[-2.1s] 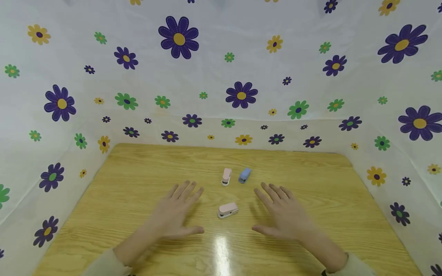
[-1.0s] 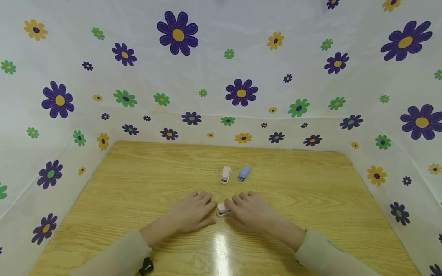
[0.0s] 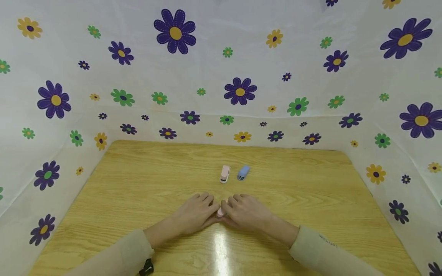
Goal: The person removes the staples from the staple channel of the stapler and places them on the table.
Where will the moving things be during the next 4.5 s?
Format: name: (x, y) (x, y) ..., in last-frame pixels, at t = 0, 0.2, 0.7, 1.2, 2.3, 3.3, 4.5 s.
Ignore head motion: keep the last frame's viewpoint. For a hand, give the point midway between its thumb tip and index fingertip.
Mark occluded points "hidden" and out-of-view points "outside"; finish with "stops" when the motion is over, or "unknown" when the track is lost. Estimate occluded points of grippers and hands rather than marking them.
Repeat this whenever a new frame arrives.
pink mini stapler: (220, 212) (221, 213) (221, 213) (223, 213) (229, 208) (225, 204) (222, 207)
right hand: (224, 210) (225, 211) (227, 208) (228, 204) (242, 196) (237, 192) (225, 205)

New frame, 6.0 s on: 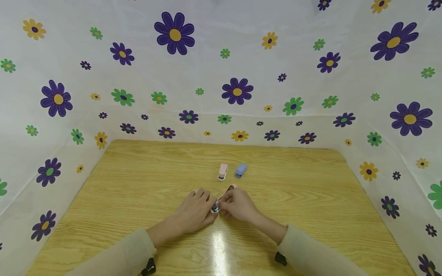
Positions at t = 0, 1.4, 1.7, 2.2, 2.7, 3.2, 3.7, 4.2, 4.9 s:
pink mini stapler: (219, 203) (186, 184) stops
pink mini stapler: (222, 172) (222, 172) (222, 172) (222, 172) (222, 172) (222, 172) (222, 172) (222, 173) (221, 189)
left hand: (216, 208) (182, 192) (179, 191) (186, 194) (208, 193) (219, 187) (220, 182) (220, 182) (218, 196)
right hand: (221, 203) (190, 211) (191, 212) (208, 195) (227, 181) (228, 172) (227, 170) (226, 172) (226, 186)

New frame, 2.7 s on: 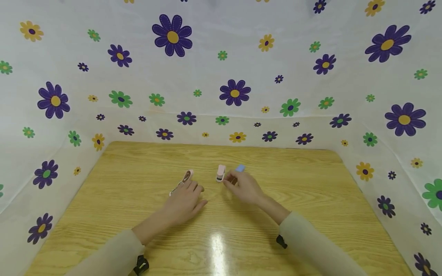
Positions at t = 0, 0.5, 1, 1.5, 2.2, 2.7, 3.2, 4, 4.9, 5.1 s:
pink mini stapler: (221, 172) (220, 173) (220, 173) (220, 174) (219, 190) (220, 200) stops
left hand: (206, 194) (217, 188) (218, 183) (218, 183) (217, 196) (217, 207) stops
right hand: (225, 182) (226, 173) (225, 171) (224, 173) (225, 187) (226, 199) (226, 201) stops

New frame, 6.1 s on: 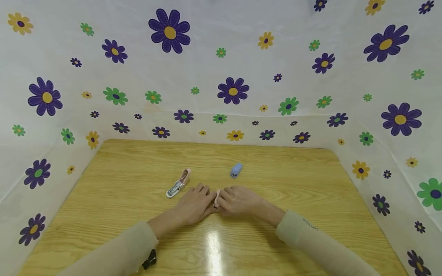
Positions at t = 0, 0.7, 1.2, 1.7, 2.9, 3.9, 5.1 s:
pink mini stapler: (218, 199) (219, 201) (222, 196) (223, 195) (222, 195) (221, 197) (217, 189)
left hand: (217, 203) (216, 204) (217, 204) (217, 204) (217, 204) (216, 205) (211, 195)
right hand: (222, 202) (225, 193) (230, 182) (233, 179) (223, 197) (222, 199) (225, 204)

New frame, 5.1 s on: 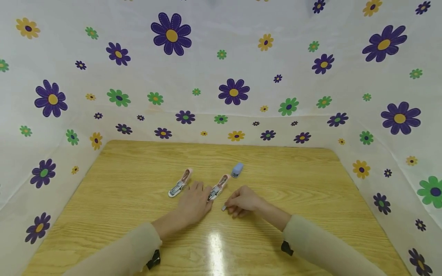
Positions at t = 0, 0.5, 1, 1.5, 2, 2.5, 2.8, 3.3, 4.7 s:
blue mini stapler: (237, 170) (237, 170) (237, 170) (237, 170) (236, 171) (239, 176) (246, 185) (253, 194) (255, 194)
silver strip of staples: (224, 208) (212, 211) (213, 211) hidden hidden hidden hidden hidden hidden
left hand: (212, 195) (207, 193) (209, 195) (229, 196) (236, 195) (237, 195) (241, 195) (247, 197) (248, 197)
right hand: (226, 204) (217, 207) (228, 202) (243, 181) (238, 170) (240, 173) (248, 183) (254, 191) (257, 187)

